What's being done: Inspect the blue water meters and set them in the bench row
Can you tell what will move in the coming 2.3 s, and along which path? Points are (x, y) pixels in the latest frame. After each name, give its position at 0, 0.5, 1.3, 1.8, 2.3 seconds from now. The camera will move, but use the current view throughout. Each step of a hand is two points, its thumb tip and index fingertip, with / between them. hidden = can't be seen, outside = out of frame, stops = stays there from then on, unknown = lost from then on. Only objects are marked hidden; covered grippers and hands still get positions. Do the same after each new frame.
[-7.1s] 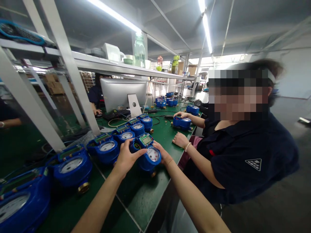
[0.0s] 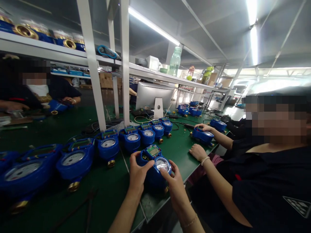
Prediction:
blue water meter with brass fittings: (155, 167) (169, 190) (170, 198) (167, 197) (164, 192)
left hand: (151, 158)/(142, 152) (167, 186)/(160, 156) (164, 196)/(163, 157) (160, 195)/(160, 157) (157, 189)/(158, 153)
right hand: (163, 166)/(169, 159) (175, 196)/(164, 175) (175, 211)/(161, 174) (170, 210)/(161, 169) (167, 201)/(157, 172)

